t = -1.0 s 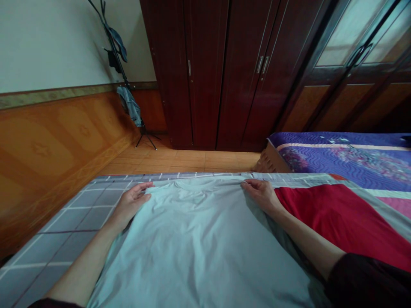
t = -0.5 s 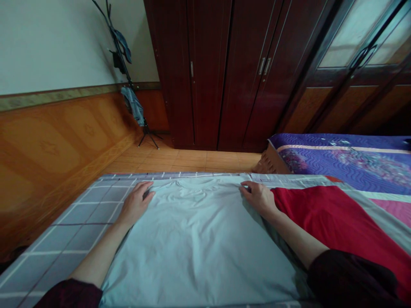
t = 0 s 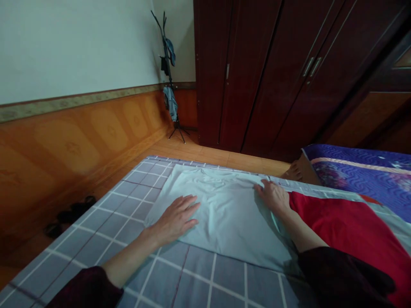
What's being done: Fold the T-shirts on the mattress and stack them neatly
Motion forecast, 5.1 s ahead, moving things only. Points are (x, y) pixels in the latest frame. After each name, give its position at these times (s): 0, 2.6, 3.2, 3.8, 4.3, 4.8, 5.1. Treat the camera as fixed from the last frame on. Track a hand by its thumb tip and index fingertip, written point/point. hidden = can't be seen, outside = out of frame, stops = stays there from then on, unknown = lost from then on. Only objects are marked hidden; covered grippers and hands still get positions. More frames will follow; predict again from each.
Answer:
left hand: (194, 218)/(200, 204) (146, 217)/(152, 215) (178, 232)/(178, 209) (216, 210)/(217, 195) (214, 202)/(213, 186) (215, 205)/(213, 189) (213, 204)/(214, 189)
right hand: (257, 185)/(260, 181) (265, 284)/(254, 267) (224, 235)/(234, 214) (233, 227)/(237, 210) (234, 223)/(241, 207) (223, 232)/(224, 213) (215, 205)/(222, 192)

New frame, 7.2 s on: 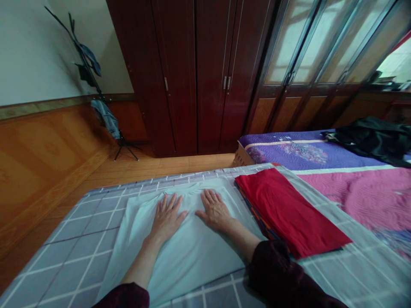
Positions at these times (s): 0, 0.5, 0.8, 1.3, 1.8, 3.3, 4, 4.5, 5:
pale blue T-shirt: (181, 237) (181, 237) (181, 237) (181, 237) (181, 237) (191, 229) stops
right hand: (197, 211)/(202, 194) (210, 217)/(218, 198) (212, 244)/(215, 215) (231, 242)/(237, 219) (194, 203)/(193, 193) stops

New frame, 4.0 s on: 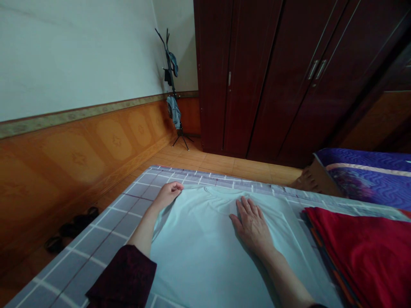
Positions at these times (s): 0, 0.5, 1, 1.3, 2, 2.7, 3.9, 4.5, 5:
left hand: (181, 191)/(184, 190) (184, 190)/(184, 191) (185, 188)/(186, 188) (181, 195)/(186, 191) (196, 195)/(205, 191) (189, 196)/(188, 184) (173, 222)/(171, 204) (223, 282)/(221, 242) (172, 256)/(167, 229)
right hand: (234, 215)/(238, 202) (234, 216)/(238, 202) (234, 216)/(238, 202) (234, 215)/(238, 201) (234, 215)/(238, 202) (235, 215)/(238, 202) (235, 216)/(239, 202) (207, 233)/(211, 213) (253, 212)/(264, 199)

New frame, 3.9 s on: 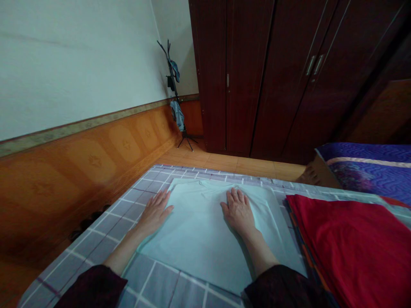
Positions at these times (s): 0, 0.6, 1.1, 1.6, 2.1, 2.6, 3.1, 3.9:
pale blue T-shirt: (218, 230) (218, 230) (218, 230) (218, 230) (218, 230) (218, 230) (209, 224) (186, 213)
left hand: (171, 208)/(170, 195) (209, 252)/(209, 223) (169, 235)/(166, 215) (182, 227)/(180, 208) (176, 224)/(177, 207) (172, 219)/(173, 207) (148, 201)/(155, 202) (146, 227)/(155, 213)
right hand: (224, 203)/(228, 192) (198, 216)/(202, 200) (240, 200)/(251, 189) (239, 200)/(248, 190) outside/(271, 292) (291, 301)/outside (244, 227)/(247, 232) (178, 258)/(173, 247)

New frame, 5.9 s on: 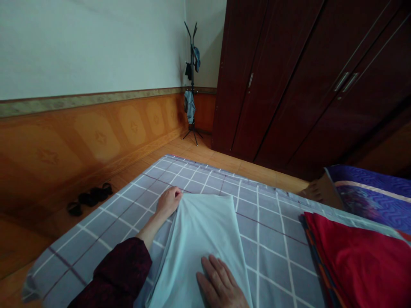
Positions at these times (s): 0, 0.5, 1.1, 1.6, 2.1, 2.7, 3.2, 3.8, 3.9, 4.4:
left hand: (180, 194)/(181, 196) (196, 206)/(198, 193) (236, 240)/(242, 220) (243, 233)/(245, 213) (212, 228)/(216, 208) (185, 234)/(189, 212) (181, 277)/(189, 243) (209, 247)/(212, 218) (203, 232)/(204, 208) (207, 258)/(210, 226)
right hand: (202, 295)/(198, 275) (206, 289)/(198, 275) outside/(197, 275) outside/(197, 275) outside/(193, 283) outside/(189, 287) (213, 293)/(215, 253) (209, 302)/(211, 258) stops

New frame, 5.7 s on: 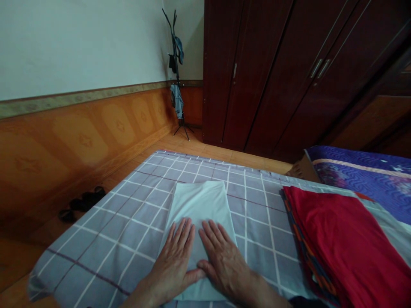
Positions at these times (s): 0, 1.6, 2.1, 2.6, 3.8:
pale blue T-shirt: (198, 231) (200, 231) (201, 230) (203, 224) (333, 265)
left hand: (202, 270)/(198, 228) (210, 185)/(206, 184) (210, 187)/(205, 186) (211, 189)/(205, 189) (317, 173)/(301, 170)

